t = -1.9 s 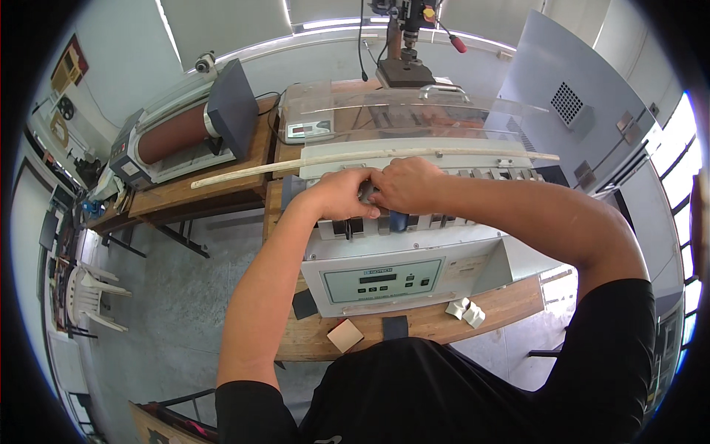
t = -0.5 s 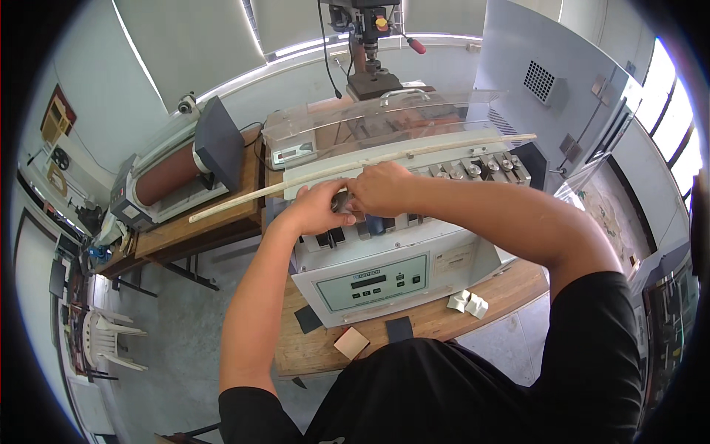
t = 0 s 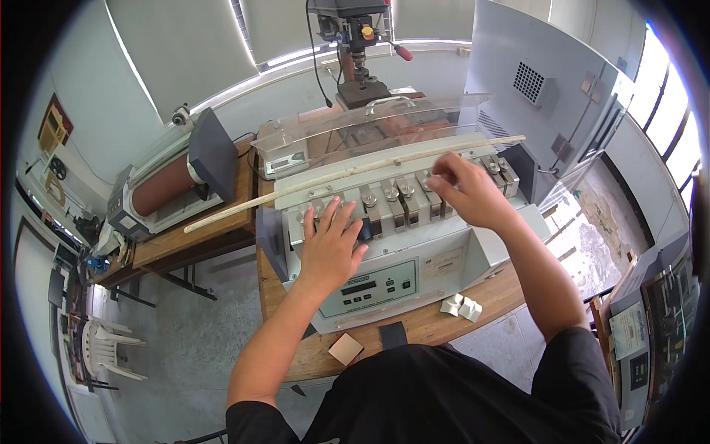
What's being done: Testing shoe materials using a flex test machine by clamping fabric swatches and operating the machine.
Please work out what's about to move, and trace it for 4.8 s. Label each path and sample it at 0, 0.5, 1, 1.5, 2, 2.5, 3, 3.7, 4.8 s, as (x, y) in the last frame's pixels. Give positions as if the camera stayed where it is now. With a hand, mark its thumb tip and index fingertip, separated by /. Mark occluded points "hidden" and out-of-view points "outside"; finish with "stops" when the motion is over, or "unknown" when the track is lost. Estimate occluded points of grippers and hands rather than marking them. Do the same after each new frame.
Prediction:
blue fabric swatch: (365, 230) (365, 230) (365, 230) (365, 230) (365, 230) (365, 230) (362, 225) (358, 228) (349, 225)
left hand: (364, 250)/(358, 224) (366, 250)/(358, 226) (372, 286)/(366, 256) (392, 347)/(377, 332) (414, 348)/(396, 334) (414, 342)/(399, 325) (393, 269)/(358, 232) (396, 260)/(352, 224) (386, 260)/(344, 221)
right hand: (433, 183)/(440, 173) (510, 268)/(512, 266) (496, 275)/(487, 277) (486, 268)/(479, 275) (478, 271)/(478, 280) (478, 276)/(479, 267) (482, 272)/(480, 274) (484, 272)/(482, 276) (474, 279)/(476, 276)

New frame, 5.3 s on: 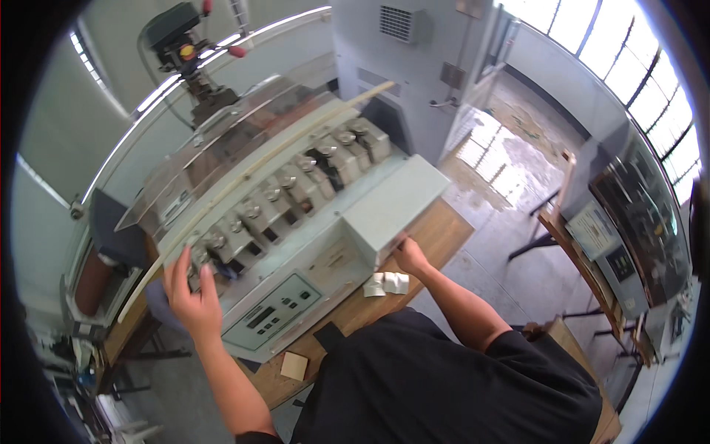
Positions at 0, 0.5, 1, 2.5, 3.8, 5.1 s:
left hand: (206, 265)/(191, 246) (241, 219)/(239, 207) (239, 222)/(233, 204) (243, 226)/(240, 224) stops

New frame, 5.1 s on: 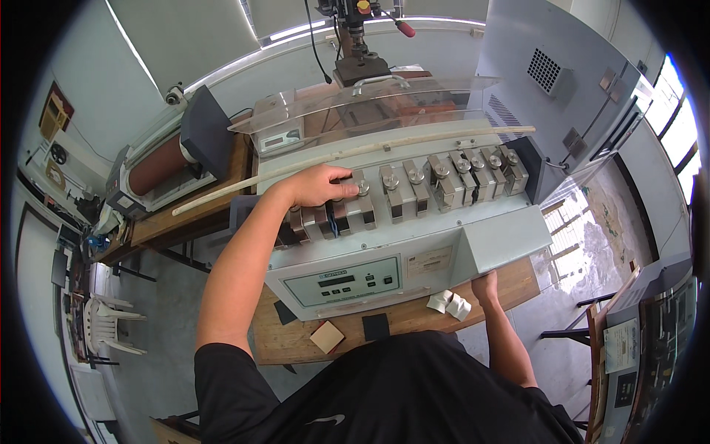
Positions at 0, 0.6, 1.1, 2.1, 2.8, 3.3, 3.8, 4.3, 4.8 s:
right hand: (471, 267)/(472, 258) (473, 270)/(474, 264) (475, 267)/(472, 262) (475, 260)/(472, 265) (478, 268)/(476, 272) (475, 295)/(486, 288) (387, 182)/(391, 168) (384, 196)/(388, 183) (375, 188)/(397, 175)

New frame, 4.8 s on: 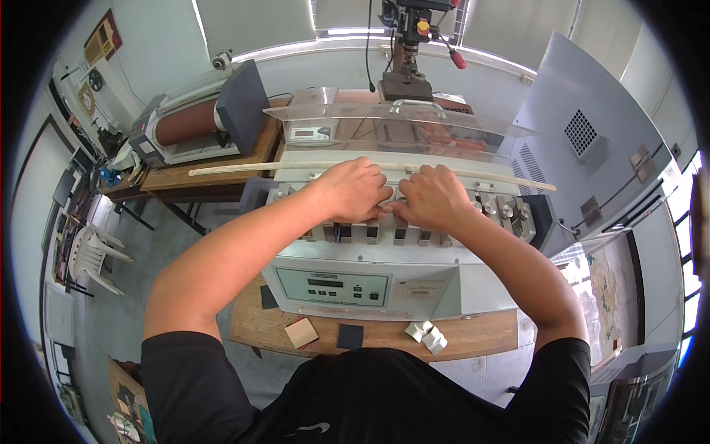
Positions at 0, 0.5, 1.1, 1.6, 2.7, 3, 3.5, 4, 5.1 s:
silver knurled clamp nut: (377, 201) hidden hidden hidden hidden hidden (400, 205) (404, 208) (377, 203)
silver knurled clamp nut: (402, 201) (400, 198) hidden hidden hidden hidden (425, 207) (416, 213) (405, 205)
left hand: (383, 216)/(375, 196) (382, 213)/(363, 197) (385, 212)/(362, 211) (374, 208)/(367, 215) (378, 211)/(354, 208) (380, 210)/(350, 217) (389, 207)/(397, 201) (398, 208)/(396, 198) (396, 185)/(384, 183)
right hand: (390, 206)/(414, 199) (393, 210)/(420, 208) (398, 217)/(418, 204) (397, 218)/(413, 198) (394, 220)/(407, 203) (397, 221)/(406, 203) (420, 206)/(420, 188) (413, 217)/(417, 193) (424, 208)/(421, 189)

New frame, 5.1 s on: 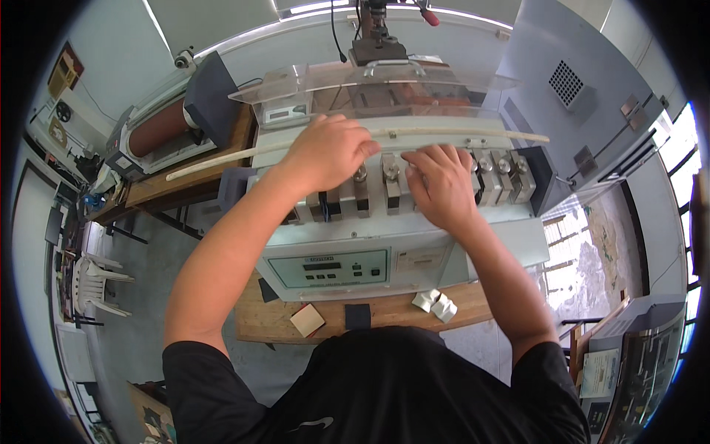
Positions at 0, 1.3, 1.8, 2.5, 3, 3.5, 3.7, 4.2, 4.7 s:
left hand: (379, 151)/(366, 151) (358, 146)/(344, 152) (367, 148)/(353, 154) (356, 150)/(340, 155) (368, 155)/(353, 157) (354, 188)/(367, 169) (356, 186)/(356, 166) (345, 189)/(350, 164) (354, 185)/(358, 157)
right hand: (413, 172)/(407, 152) (408, 160)/(383, 137) (399, 168)/(373, 145) (409, 161)/(385, 132) (400, 168)/(379, 142) (387, 181)/(389, 162) (385, 179)/(386, 152) (386, 173)/(388, 155) (392, 176)/(393, 154)

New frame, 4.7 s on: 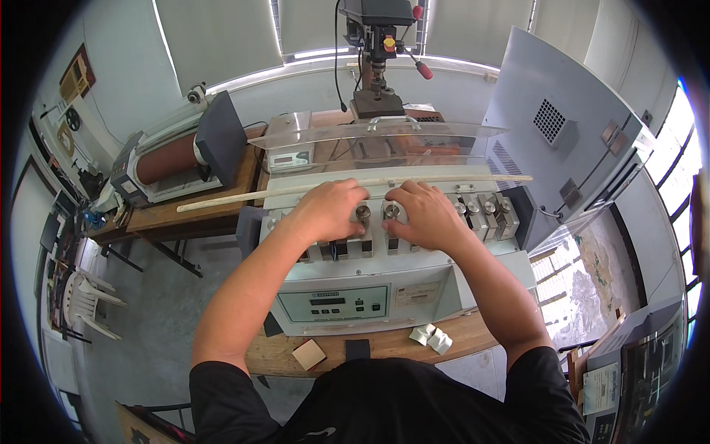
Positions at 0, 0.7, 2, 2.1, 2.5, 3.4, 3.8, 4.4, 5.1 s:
silver knurled clamp nut: (363, 212) (361, 214) (362, 218) (362, 219) (363, 226) (361, 258) (358, 271) (360, 266) (370, 262)
silver knurled clamp nut: (392, 210) (392, 211) (394, 214) (394, 210) (394, 215) (403, 219) (411, 267) (412, 266) (416, 257)
left hand: (359, 228)/(362, 203) (362, 229)/(370, 212) (359, 230)/(362, 213) (359, 232)/(363, 213) (365, 241)/(367, 220) (362, 268)/(364, 249) (363, 279)/(357, 262) (358, 273)/(360, 264) (341, 366)/(336, 363)
right hand: (392, 221)/(393, 201) (394, 221)/(388, 206) (398, 220)/(385, 211) (395, 216)/(387, 202) (395, 223)/(386, 213) (402, 227)/(395, 218) (404, 271)/(411, 257) (404, 269)/(404, 255) (378, 354)/(378, 345)

